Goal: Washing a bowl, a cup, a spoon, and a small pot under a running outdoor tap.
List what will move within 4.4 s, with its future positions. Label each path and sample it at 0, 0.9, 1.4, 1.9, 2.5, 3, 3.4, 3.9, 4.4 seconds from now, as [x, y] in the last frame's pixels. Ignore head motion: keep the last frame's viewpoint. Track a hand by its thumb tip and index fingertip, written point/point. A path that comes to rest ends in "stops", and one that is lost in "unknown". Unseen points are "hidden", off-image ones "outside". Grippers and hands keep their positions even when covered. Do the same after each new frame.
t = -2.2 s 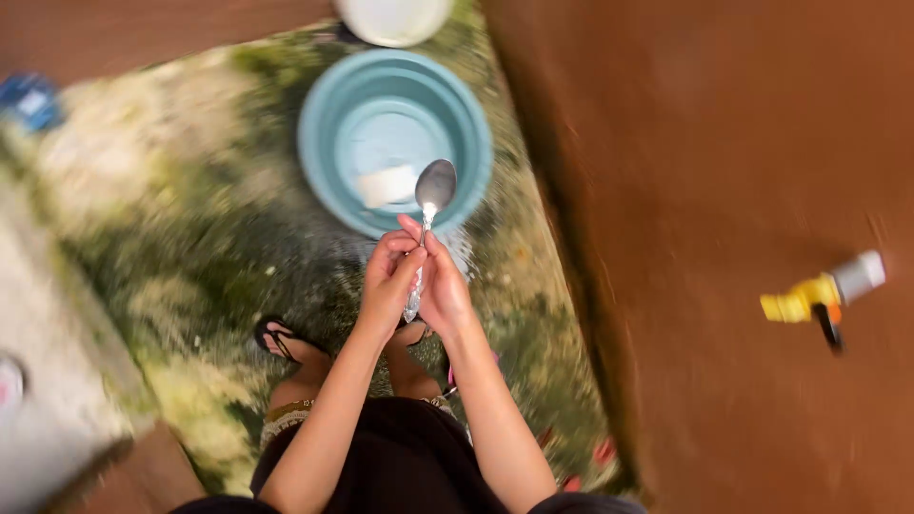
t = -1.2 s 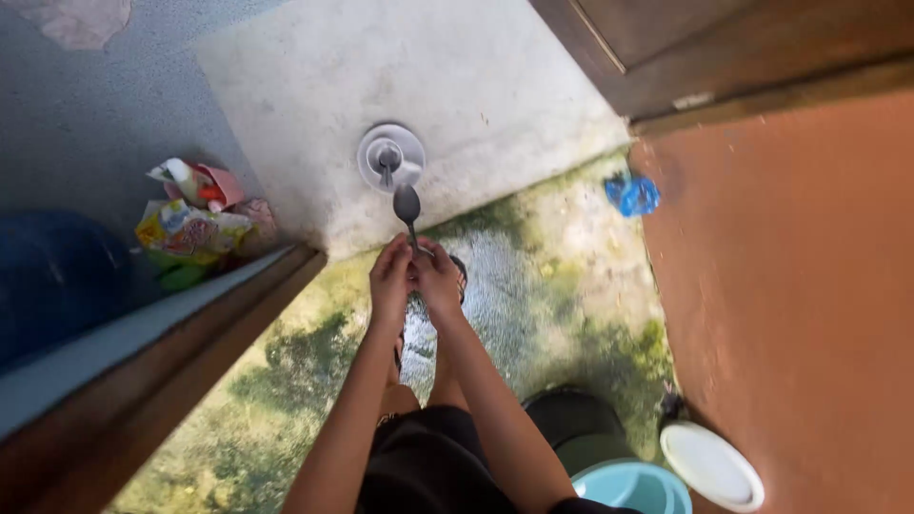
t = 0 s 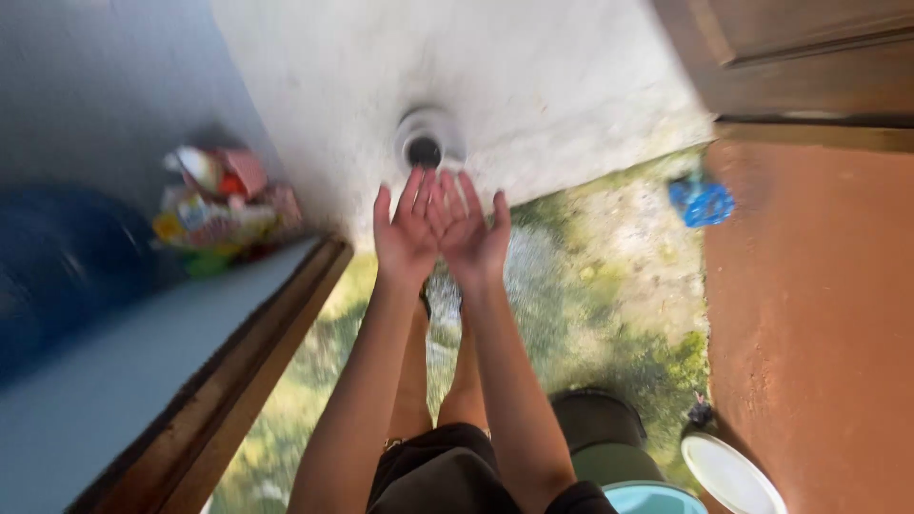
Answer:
small steel pot with black handle: hidden [544, 486] [544, 486] [544, 486] [545, 454] [554, 507] outside outside outside
left hand: [383, 190]/[421, 174] outside outside [572, 503]/[557, 483] [555, 443]/[560, 431] [569, 483]/[566, 475] [571, 497]/[567, 486] outside outside
right hand: [502, 195]/[462, 176] outside outside [527, 494]/[531, 483] [521, 424]/[510, 423] [530, 480]/[522, 477] [533, 496]/[525, 491] outside outside

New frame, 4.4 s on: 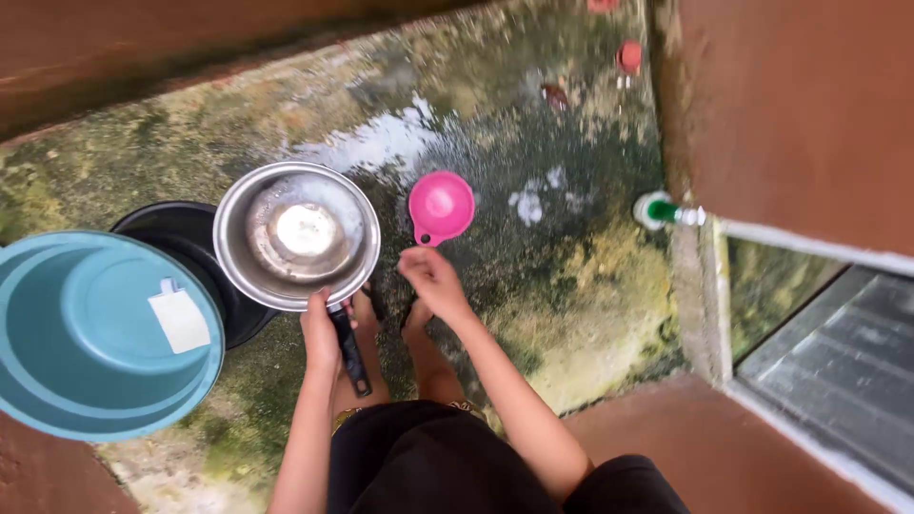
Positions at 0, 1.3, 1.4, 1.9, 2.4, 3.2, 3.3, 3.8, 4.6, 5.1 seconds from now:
small steel pot with black handle: [297, 236] [254, 183] [258, 186] [268, 176] [266, 168] [260, 145] [268, 128] [274, 100] [280, 74] [258, 51]
left hand: [326, 287]/[345, 294] [287, 242]/[310, 269] [289, 242]/[309, 270] [288, 244]/[312, 266] [286, 238]/[309, 255] [269, 220]/[314, 246] [278, 211]/[322, 238] [293, 182]/[319, 213] [221, 128]/[207, 109] [182, 129]/[163, 116]
right hand: [398, 273]/[398, 260] [273, 116]/[270, 95] [255, 118]/[267, 83] outside outside [305, 174]/[316, 156] [326, 237]/[338, 228] [313, 240]/[320, 229] [317, 193]/[325, 182] [308, 180]/[318, 176]

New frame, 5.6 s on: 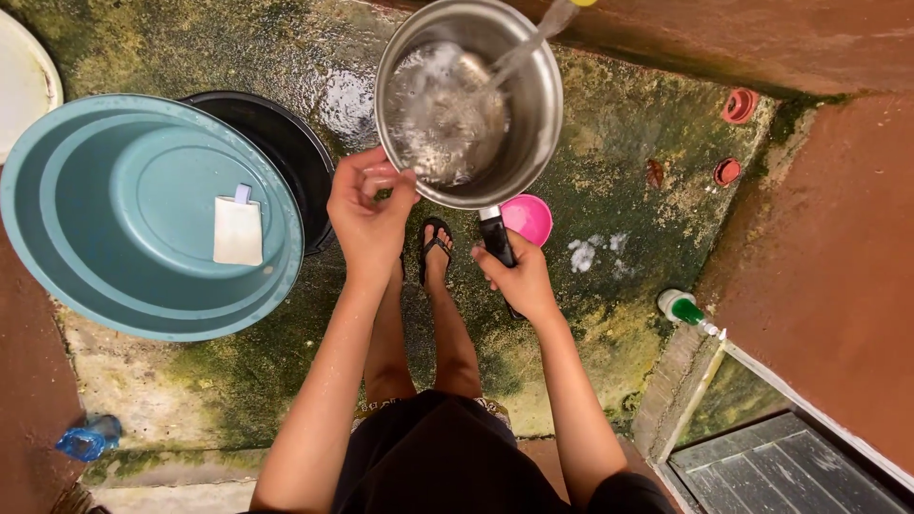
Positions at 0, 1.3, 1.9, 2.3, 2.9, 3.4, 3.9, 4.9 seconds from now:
small steel pot with black handle: [468, 104] [387, 138] [346, 103] [383, 153] [438, 171] [468, 185] [430, 144] [535, 95]
left hand: [408, 175]/[389, 154] [401, 221]/[351, 195] [380, 198]/[314, 173] [382, 226]/[333, 198] [397, 224]/[370, 199] [401, 220]/[396, 213] [382, 198]/[367, 189] [456, 123]/[449, 118]
right hand: [473, 251]/[480, 253] [439, 263]/[444, 265] [419, 218]/[419, 210] [432, 282]/[438, 281] [474, 306]/[489, 312] [498, 326]/[518, 325] [472, 276]/[478, 271] [538, 220]/[548, 207]

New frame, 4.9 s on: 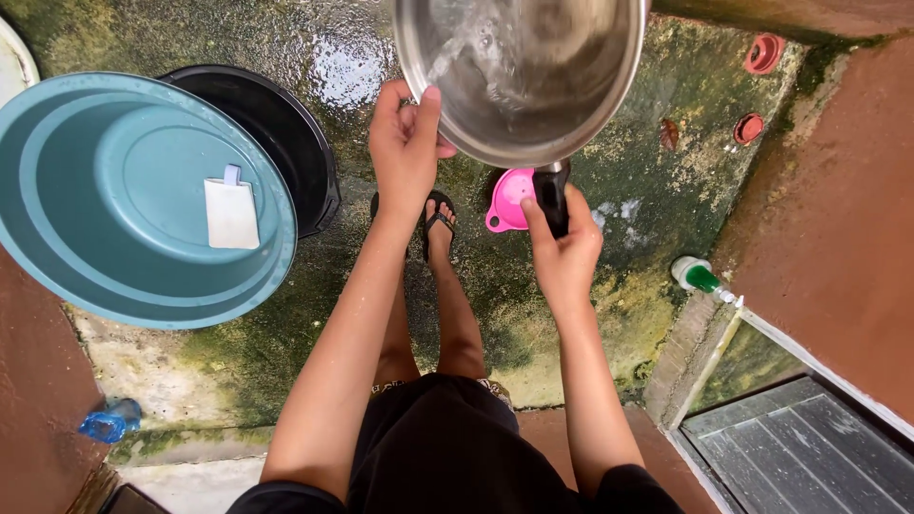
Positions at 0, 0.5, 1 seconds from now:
small steel pot with black handle: [518, 60] [398, 78] [412, 76]
left hand: [430, 98]/[423, 91] [342, 148]/[332, 145] [366, 156]/[352, 151]
right hand: [525, 205]/[537, 189] [447, 236]/[451, 224] [456, 225]/[462, 216]

